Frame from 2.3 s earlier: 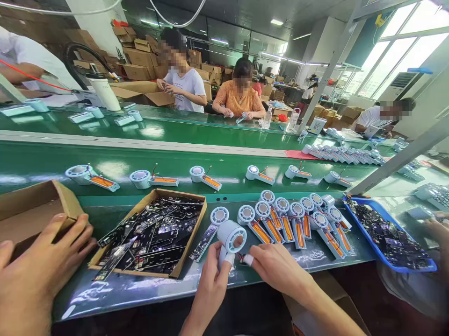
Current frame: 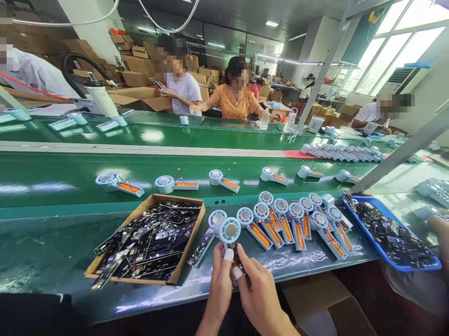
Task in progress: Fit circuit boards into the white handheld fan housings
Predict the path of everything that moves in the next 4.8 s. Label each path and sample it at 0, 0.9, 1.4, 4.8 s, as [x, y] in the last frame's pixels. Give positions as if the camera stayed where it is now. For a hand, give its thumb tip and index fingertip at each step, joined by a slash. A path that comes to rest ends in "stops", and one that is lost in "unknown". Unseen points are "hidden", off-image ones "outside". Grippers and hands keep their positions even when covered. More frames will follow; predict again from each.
white handheld fan housing: [231, 243] [228, 241] [227, 237] [283, 171]
black circuit board: [237, 265] [234, 256] [234, 264] [288, 176]
white handheld fan housing: [118, 183] [118, 183] [118, 183] [166, 177]
white handheld fan housing: [174, 184] [174, 184] [174, 184] [176, 169]
white handheld fan housing: [222, 180] [222, 180] [222, 180] [189, 167]
left hand: [229, 248]/[228, 240] [230, 249]/[225, 239] [226, 244]/[225, 237] [215, 256]/[226, 247]
right hand: [241, 270]/[234, 245] [242, 270]/[236, 241] [234, 287]/[231, 243] [179, 182]/[183, 177]

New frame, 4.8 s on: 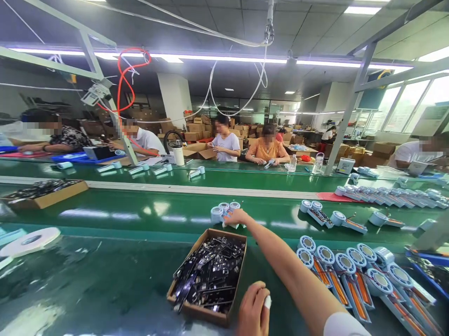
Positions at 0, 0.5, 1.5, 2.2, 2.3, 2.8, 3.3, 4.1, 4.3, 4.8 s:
white handheld fan housing: [218, 216] [271, 311] [272, 308] [270, 316] stops
white handheld fan housing: [225, 209] [274, 285] [279, 287] stops
white handheld fan housing: [236, 208] [288, 280] [296, 289] [299, 296] stops
black circuit board: hidden hidden [221, 236] [249, 319] [255, 335] outside outside outside outside outside
left hand: [259, 308]/[270, 299] [229, 244]/[236, 244] [223, 237]/[218, 240] unknown
right hand: [225, 221]/[228, 216] outside/[276, 309] [289, 321]/[279, 322] [270, 324]/[269, 328] [269, 327]/[266, 329] [278, 330]/outside [272, 333]/outside [271, 332]/outside [270, 328]/[259, 332] [284, 319]/[269, 313]

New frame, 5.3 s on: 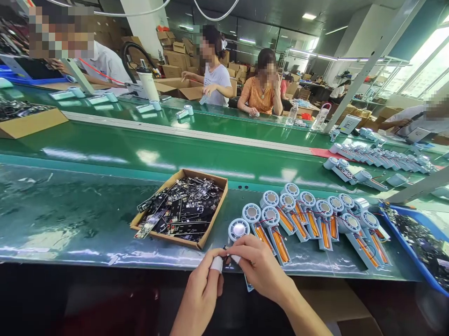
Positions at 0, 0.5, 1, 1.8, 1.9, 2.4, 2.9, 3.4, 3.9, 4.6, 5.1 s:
black circuit board: [223, 259] [224, 258] [229, 257] [217, 266] [217, 265] [216, 267] [212, 266] [218, 265] [215, 269] [213, 273] [219, 266]
left hand: [218, 260]/[227, 256] [224, 260]/[227, 253] [224, 265]/[233, 253] [222, 261]/[231, 251] [223, 261]/[230, 250] [223, 262]/[234, 254] [219, 259]/[229, 249] [210, 270]/[224, 254] [209, 286]/[227, 257] [210, 278]/[213, 256] [213, 278]/[221, 261]
right hand: [238, 253]/[222, 255] [242, 250]/[231, 251] [239, 248]/[236, 258] [240, 250]/[232, 251] [240, 251]/[232, 253] [241, 251]/[231, 249] [234, 264]/[229, 265] [229, 276]/[225, 275] [238, 257]/[228, 254] [233, 257]/[224, 257] [235, 258]/[223, 260]

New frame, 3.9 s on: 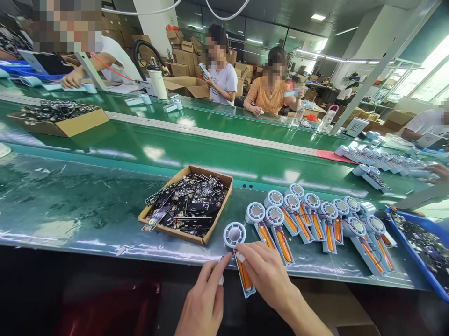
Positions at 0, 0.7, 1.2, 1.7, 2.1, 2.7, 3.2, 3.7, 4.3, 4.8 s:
white handheld fan housing: [239, 253] [239, 253] [239, 253] [239, 253] [239, 253] [231, 253] [233, 242] [233, 241] [231, 239] [239, 239]
black circuit board: [219, 266] [217, 269] [223, 262] [223, 258] [255, 278] [255, 277] [251, 276] [262, 258] [260, 258] [250, 276]
left hand: [213, 282]/[231, 254] [214, 274]/[217, 253] [217, 274]/[226, 258] [215, 265]/[228, 257] [222, 266]/[231, 253] [228, 258]/[234, 248] [239, 254]/[233, 236] [236, 249]/[232, 237] [231, 244]/[229, 233] [237, 247]/[234, 237]
right hand: [242, 255]/[232, 252] [237, 255]/[229, 255] [239, 256]/[228, 257] [235, 252]/[220, 255] [236, 254]/[235, 254] [253, 251]/[244, 256] [243, 271]/[240, 259] [260, 257]/[254, 249] [250, 261]/[250, 264] [247, 275]/[256, 283]

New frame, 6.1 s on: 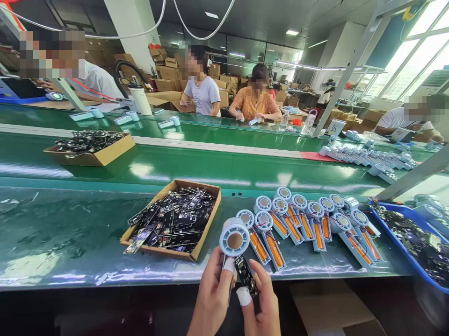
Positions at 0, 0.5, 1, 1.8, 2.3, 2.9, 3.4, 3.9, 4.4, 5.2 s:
white handheld fan housing: [232, 250] [230, 253] [230, 248] [230, 241] [224, 239] [222, 233] stops
white handheld fan housing: [253, 233] [253, 233] [253, 233] [253, 233] [253, 233] [253, 233] [251, 234] [249, 252] [244, 254] [244, 254]
black circuit board: [246, 276] [241, 268] [243, 262] [232, 259] [230, 249] [211, 247] stops
black circuit board: hidden hidden hidden hidden hidden [161, 185] [232, 250] [220, 269] [229, 258] [230, 263]
right hand: [243, 291]/[249, 264] [251, 282]/[248, 260] [251, 280]/[250, 252] [237, 276]/[240, 245] [239, 257]/[236, 231] [271, 249]/[262, 237] [257, 237]/[247, 239] [251, 253]/[242, 252] [249, 256]/[236, 255] [250, 256]/[240, 259]

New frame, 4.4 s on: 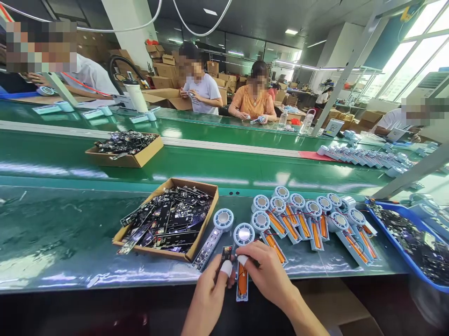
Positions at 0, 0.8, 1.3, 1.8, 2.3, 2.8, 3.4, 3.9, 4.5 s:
black circuit board: [226, 259] [227, 263] [231, 258] [231, 259] [228, 256] [223, 264] [225, 256] [219, 271] [218, 268]
left hand: [232, 263]/[231, 257] [231, 265]/[233, 256] [228, 271]/[234, 259] [224, 267]/[235, 259] [222, 263]/[231, 254] [222, 268]/[224, 260] [227, 263]/[230, 260] [223, 269]/[228, 256] [222, 268]/[231, 257]
right hand: [246, 256]/[233, 256] [247, 257]/[237, 259] [244, 257]/[238, 268] [241, 257]/[234, 254] [252, 252]/[242, 238] [238, 253]/[232, 250] [237, 260]/[227, 261] [241, 257]/[234, 264] [235, 255]/[226, 258]

